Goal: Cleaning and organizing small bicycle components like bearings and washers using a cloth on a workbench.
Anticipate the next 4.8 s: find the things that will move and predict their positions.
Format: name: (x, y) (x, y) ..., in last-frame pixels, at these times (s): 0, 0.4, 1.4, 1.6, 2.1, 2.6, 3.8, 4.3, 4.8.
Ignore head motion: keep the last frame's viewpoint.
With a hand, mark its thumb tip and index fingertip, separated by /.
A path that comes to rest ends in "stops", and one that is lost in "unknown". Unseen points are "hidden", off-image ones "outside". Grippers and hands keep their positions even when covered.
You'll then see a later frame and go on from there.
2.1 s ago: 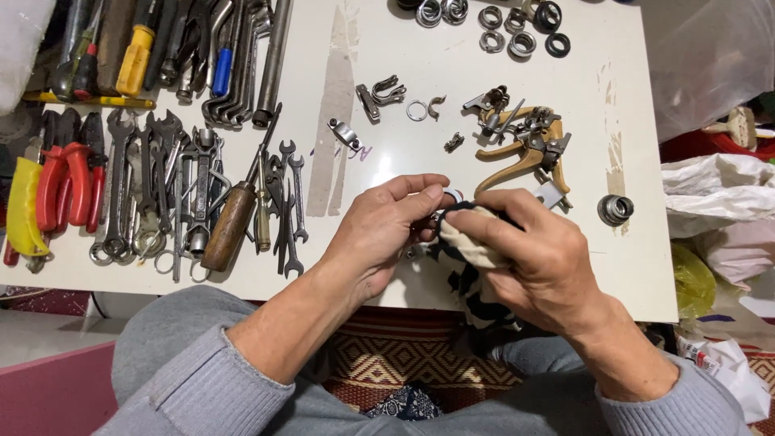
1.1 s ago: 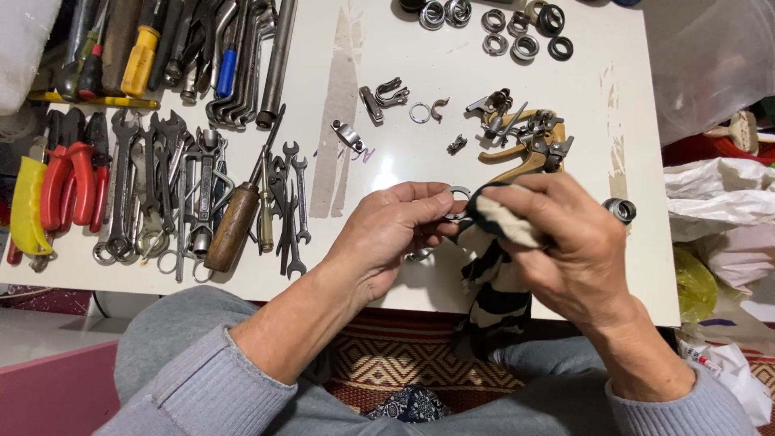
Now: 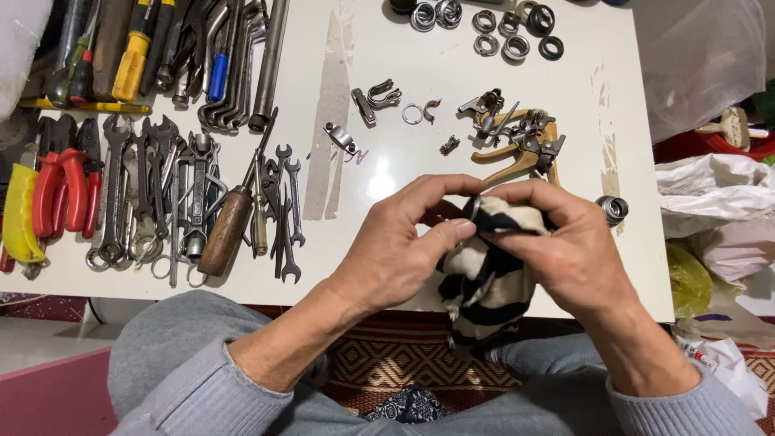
black and cream striped cloth: (488, 269) (489, 266) (503, 274) (509, 272) (531, 228) (520, 241) (508, 249) (523, 257) (506, 274)
silver metal spacer ring: (470, 210) (474, 207) (452, 183) (463, 107) (480, 23) hidden hidden hidden hidden
left hand: (463, 228)/(481, 188) (465, 222)/(475, 213) (461, 200)/(457, 171) (473, 123)/(470, 89) (471, 35)/(473, 21) (480, 25)/(482, 19) (494, 24)/(497, 15) (438, 14)/(437, 4) (346, 87)/(349, 66)
right hand: (498, 239)/(486, 200) (496, 249)/(483, 211) (512, 235)/(492, 215) (535, 257)/(506, 209) (546, 239)/(532, 200) (536, 239)/(519, 229) (521, 247)/(506, 239) (533, 256)/(521, 225) (524, 253)/(508, 214)

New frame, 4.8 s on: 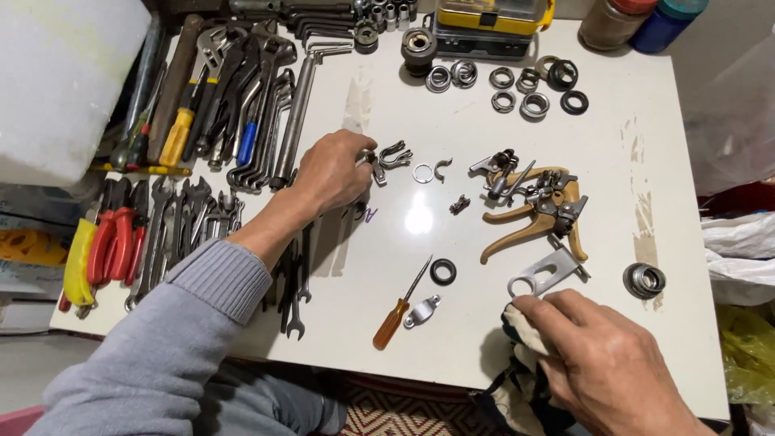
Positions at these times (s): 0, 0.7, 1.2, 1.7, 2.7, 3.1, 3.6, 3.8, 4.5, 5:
black and cream striped cloth: (518, 369) (524, 372) (529, 374) (537, 361) (493, 367) (499, 366) (503, 359) (499, 356) (502, 346) (504, 351)
thin silver washer: (423, 173) (423, 173) (433, 182) (436, 212) (472, 297) (471, 302) (470, 309) (477, 315) (473, 288) (480, 303)
left hand: (366, 168)/(371, 148) (418, 177)/(421, 173) (434, 182)/(419, 173) (438, 214)/(437, 209) (463, 311)/(485, 287) (468, 324)/(488, 290) (469, 328)/(477, 274) (471, 337)/(482, 287) (456, 292)/(476, 274) (460, 300)/(479, 290)
right hand: (539, 347)/(521, 304) (543, 342)/(519, 296) (544, 342)/(518, 297) (539, 318)/(527, 279) (491, 335)/(481, 306) (494, 330)/(484, 298) (514, 333)/(507, 298) (518, 316)/(505, 286) (520, 308)/(510, 275) (520, 305)/(515, 271)

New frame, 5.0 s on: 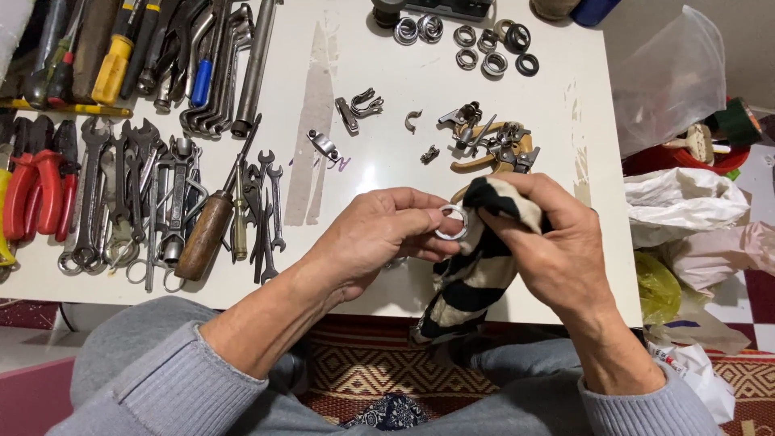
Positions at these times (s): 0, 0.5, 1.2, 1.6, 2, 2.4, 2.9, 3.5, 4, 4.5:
black and cream striped cloth: (475, 260) (469, 260) (467, 258) (465, 261) (464, 261) (464, 260) (466, 260) (471, 280) (489, 275) (497, 266)
thin silver washer: (452, 222) (450, 218) (448, 206) (444, 198) (446, 198) (450, 203) (448, 204) (449, 202) (450, 201) (460, 81)
left hand: (434, 217)/(449, 213) (441, 216)/(453, 217) (436, 208)/(444, 213) (430, 207)/(437, 202) (432, 206)/(438, 203) (439, 212)/(443, 207) (440, 205)/(450, 213) (461, 242)/(476, 209) (449, 212)/(452, 198) (467, 96)/(463, 67)
right hand: (489, 218)/(485, 186) (485, 223)/(482, 183) (478, 223)/(476, 191) (465, 231)/(461, 200) (462, 232)/(456, 207) (469, 233)/(468, 194) (480, 234)/(476, 195) (485, 245)/(479, 215) (503, 260)/(487, 219) (505, 264)/(495, 222)

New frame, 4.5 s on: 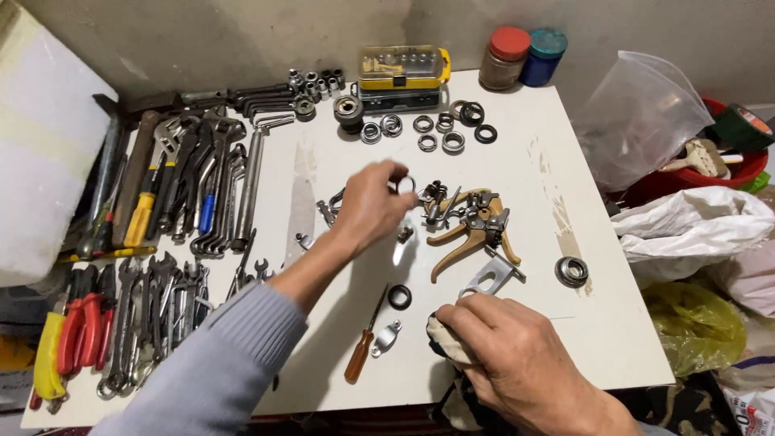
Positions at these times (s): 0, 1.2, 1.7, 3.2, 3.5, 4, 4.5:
black and cream striped cloth: (455, 361) (463, 346) (457, 355) (457, 355) (463, 359) (469, 353) (471, 345)
black bearing ring: (400, 297) (400, 297) (400, 297) (400, 297) (400, 297) (403, 302) (422, 281)
left hand: (411, 199)/(406, 174) (422, 141)/(429, 121) (426, 142)/(427, 125) (380, 355)/(364, 337) (389, 350)/(376, 335) (405, 315)/(390, 298) (423, 288)/(416, 286)
right hand: (466, 355)/(442, 318) (471, 341)/(463, 338) (477, 365)/(456, 350) (470, 368)/(440, 324) (479, 359)/(444, 323) (480, 357)/(451, 316) (477, 355)/(458, 317)

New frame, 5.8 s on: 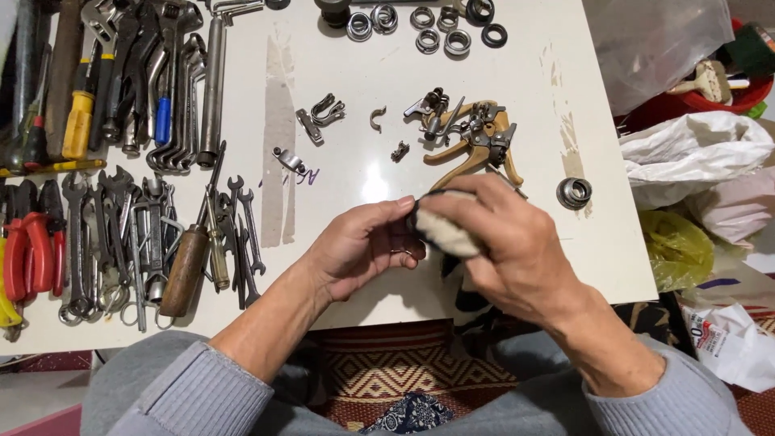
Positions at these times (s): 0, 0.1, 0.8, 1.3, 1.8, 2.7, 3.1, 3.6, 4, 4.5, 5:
black and cream striped cloth: (458, 248) (477, 248) (445, 243) (478, 240) (452, 245) (454, 253) (453, 247) (460, 254) (459, 249) (473, 263) (464, 243)
black bearing ring: (417, 219) (419, 217) (418, 208) (412, 207) (411, 209) (425, 216) (421, 209) (423, 212) (421, 200) (419, 184) (407, 75)
left hand: (407, 204)/(427, 216) (401, 202)/(426, 213) (409, 202)/(432, 213) (399, 196)/(424, 192) (400, 201)/(422, 199) (416, 221)/(433, 200) (412, 211)/(432, 201) (417, 226)/(432, 197) (414, 215)/(427, 183) (410, 189)/(418, 170) (415, 96)/(399, 71)
right hand: (453, 229)/(424, 203) (478, 195)/(454, 181) (428, 233)/(413, 212) (481, 202)/(474, 166) (451, 212)/(431, 192) (456, 216)/(435, 190) (457, 237)/(430, 200) (462, 230)/(445, 202) (458, 239)/(434, 208) (477, 238)/(448, 214) (487, 248)/(450, 209)

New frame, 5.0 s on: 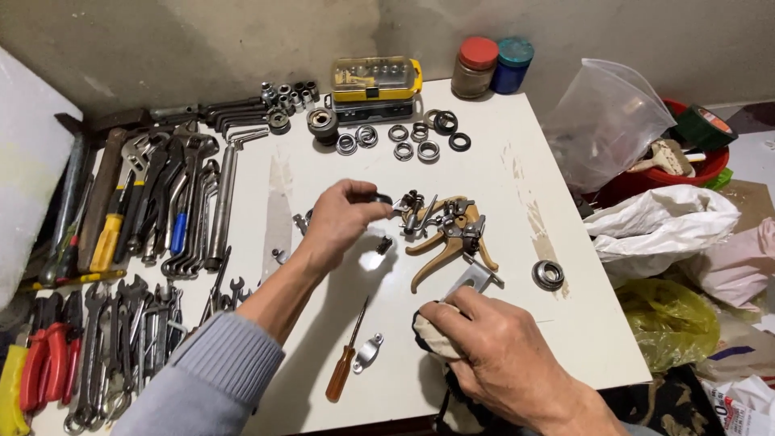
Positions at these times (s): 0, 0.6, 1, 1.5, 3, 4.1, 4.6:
black and cream striped cloth: (441, 346) (445, 330) (446, 334) (447, 344) (441, 372) stops
black bearing ring: (380, 201) (397, 143) (400, 142) (400, 141) (393, 149) stops
left hand: (390, 214)/(377, 192) (406, 156)/(395, 133) (409, 152)/(401, 131) (407, 150)/(399, 128) (306, 257)/(302, 246) (290, 260)/(285, 252) (266, 272)/(283, 251)
right hand: (463, 350)/(424, 315) (474, 337)/(439, 302) (438, 335)/(438, 313) (456, 337)/(439, 318) (465, 389)/(422, 337) (456, 358)/(416, 330) (449, 358)/(413, 328)

